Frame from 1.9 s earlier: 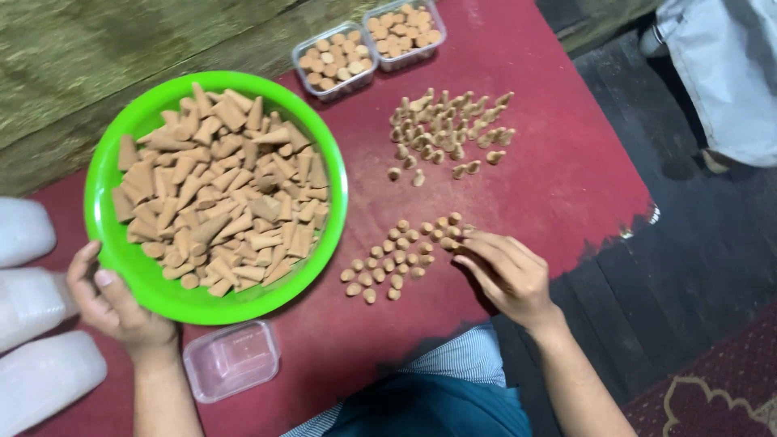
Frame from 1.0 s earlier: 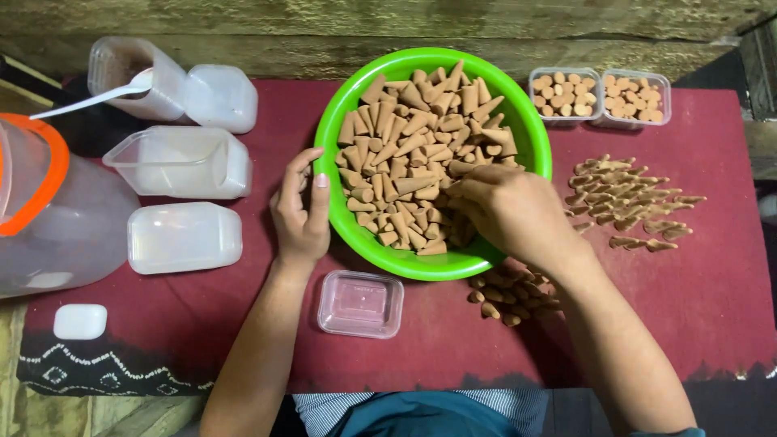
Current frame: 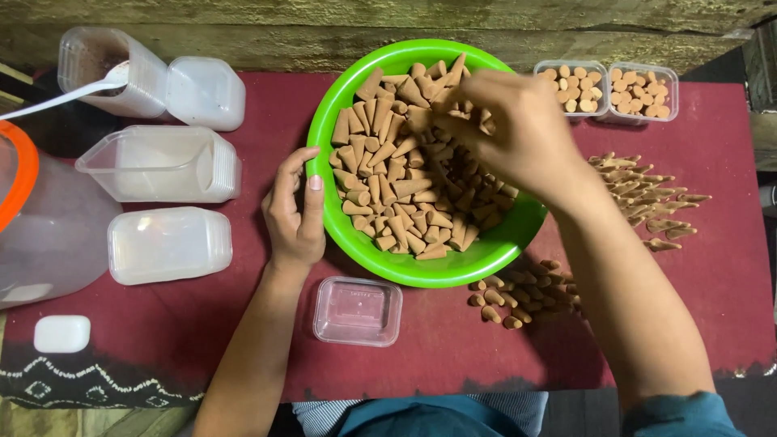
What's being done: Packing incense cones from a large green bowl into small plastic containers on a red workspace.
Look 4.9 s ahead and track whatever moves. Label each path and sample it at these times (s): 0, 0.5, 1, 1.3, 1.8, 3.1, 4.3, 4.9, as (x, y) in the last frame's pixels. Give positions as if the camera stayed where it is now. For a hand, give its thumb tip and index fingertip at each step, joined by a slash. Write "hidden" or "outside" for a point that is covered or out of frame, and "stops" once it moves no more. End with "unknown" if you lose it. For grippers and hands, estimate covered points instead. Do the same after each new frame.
brown incense cone: hidden hidden hidden hidden (508, 167) (519, 267) hidden hidden
right hand: (438, 120)/(440, 116) (468, 172)/(473, 160) (494, 189)/(496, 182) (463, 176)/(466, 152) (507, 182)/(491, 157) (503, 278)/(517, 264) (455, 139)/(459, 136) (656, 284)/(663, 266)

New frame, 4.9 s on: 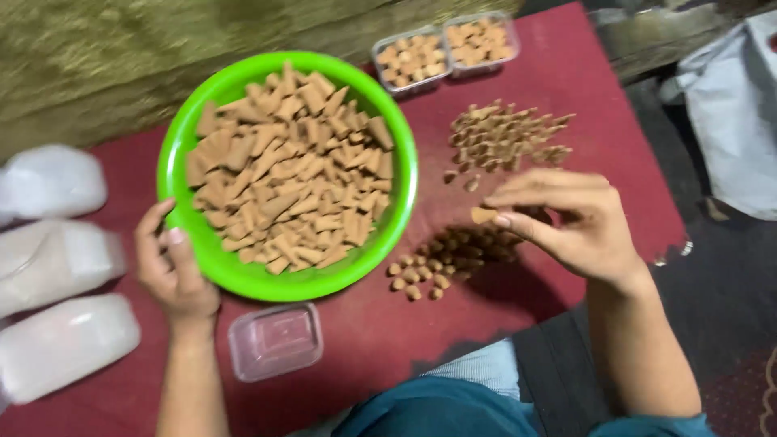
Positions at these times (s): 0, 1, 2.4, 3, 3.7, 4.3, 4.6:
brown incense cone: hidden hidden hidden hidden (302, 253) (478, 309) (484, 300)
left hand: (172, 234)/(167, 205) (166, 239)/(165, 208) (157, 241)/(159, 208) (256, 232)/(250, 207) (308, 261)/(294, 235) (260, 230)/(248, 212) (258, 220)/(254, 203)
right hand: (493, 222)/(492, 204) (459, 253)/(453, 218) (284, 259)/(286, 229) (345, 164)/(315, 152) (333, 241)/(312, 229) (492, 316)/(486, 301) (498, 307)/(490, 289)

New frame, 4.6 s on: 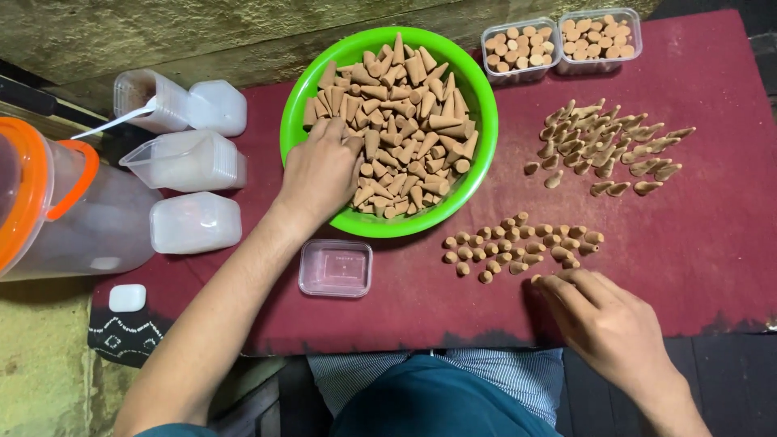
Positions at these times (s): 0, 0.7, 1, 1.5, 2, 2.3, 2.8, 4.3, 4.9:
brown incense cone: hidden hidden hidden hidden (349, 212) (419, 295) (423, 296) hidden hidden
left hand: (351, 162)/(351, 148) (356, 156)/(341, 155) (353, 164)/(345, 159) (353, 162)/(336, 161) (334, 216)/(341, 210) (400, 297)/(406, 282) (411, 299)/(422, 290) (363, 173)/(374, 152) (386, 188)/(396, 153)
right hand: (550, 299)/(546, 279) (543, 290)/(547, 258) (539, 293)/(543, 262) (540, 298)/(540, 267) (511, 308)/(510, 280) (464, 328)/(475, 298) (436, 311)/(439, 296) (444, 299)/(435, 287) (444, 298)/(438, 285)

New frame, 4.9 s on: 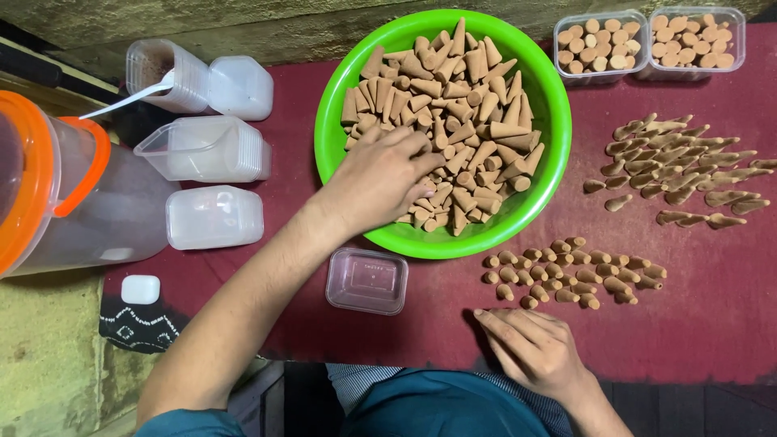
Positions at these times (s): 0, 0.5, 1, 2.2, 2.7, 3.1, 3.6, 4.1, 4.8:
small clear plastic container: (367, 280) (367, 280) (367, 280) (367, 280) (367, 280) (375, 286) (418, 291) (442, 324) (452, 322)
brown incense cone: hidden hidden hidden hidden (522, 354) (531, 369) (483, 379) (448, 353) (408, 324)
brown incense cone: hidden hidden hidden (419, 193) (347, 164) stops
left hand: (429, 199)/(444, 160) (383, 166)/(392, 146) (404, 176)/(406, 159) (410, 186)/(417, 191) (511, 347)/(527, 338) (412, 336)/(402, 305) (394, 329)/(388, 285) (416, 365)/(403, 317) (423, 363)/(403, 316)
right hand: (485, 327)/(481, 314) (489, 324)/(485, 312) (487, 324)/(485, 312) (493, 328)/(490, 315) (503, 358)/(529, 344) (532, 384)/(531, 358) (486, 385)/(488, 378) (414, 338)/(407, 336) (466, 352)/(463, 349)

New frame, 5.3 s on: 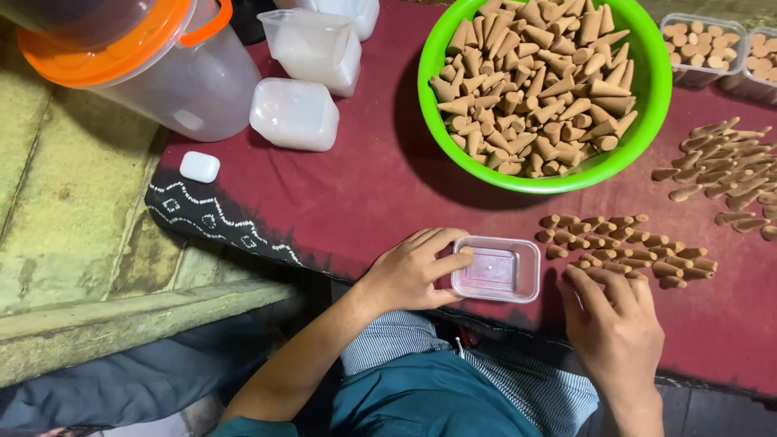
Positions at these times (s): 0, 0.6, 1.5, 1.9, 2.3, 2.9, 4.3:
brown incense cone: hidden hidden hidden hidden (552, 254) (500, 255) (500, 255)
left hand: (465, 291)/(469, 256) (470, 279)/(476, 258) (471, 287)/(476, 232) (474, 281)/(479, 234) (478, 284)/(481, 240) stops
right hand: (563, 273)/(570, 268) (622, 297)/(636, 287) (495, 258)/(491, 243) (566, 250)/(572, 239) (554, 259)/(564, 243) (566, 266)/(575, 254) (592, 247)/(600, 228)

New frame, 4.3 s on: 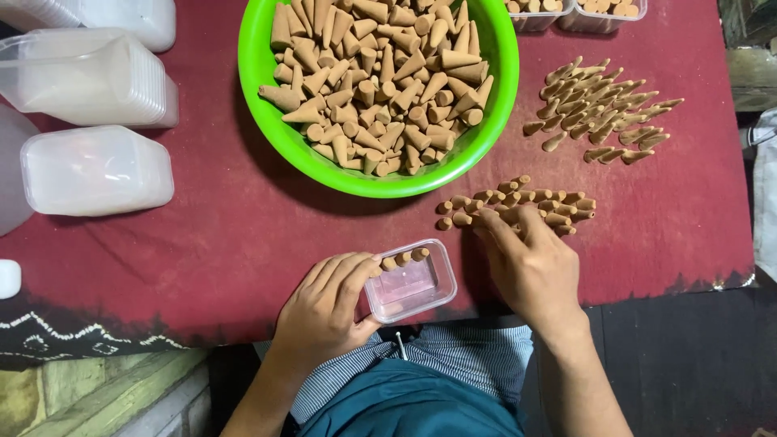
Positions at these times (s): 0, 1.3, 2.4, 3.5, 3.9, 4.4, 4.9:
small clear plastic container: (410, 280) (408, 279) (404, 281) (396, 300) (392, 302) (397, 300) (411, 287)
brown incense cone: (478, 218) (427, 267) stops
brown incense cone: hidden (460, 217) (412, 272) stops
left hand: (386, 311)/(374, 262) (384, 304)/(371, 264) (383, 311)/(367, 261) (385, 328)/(364, 274) (382, 331)/(360, 274) (383, 325)/(365, 272) (384, 312)/(376, 263)
right hand: (482, 229)/(484, 208) (462, 226)/(466, 210) (466, 249)/(457, 242) (422, 289)/(412, 280) (410, 291)/(405, 278) (408, 281)/(402, 267) (469, 282)/(466, 259)

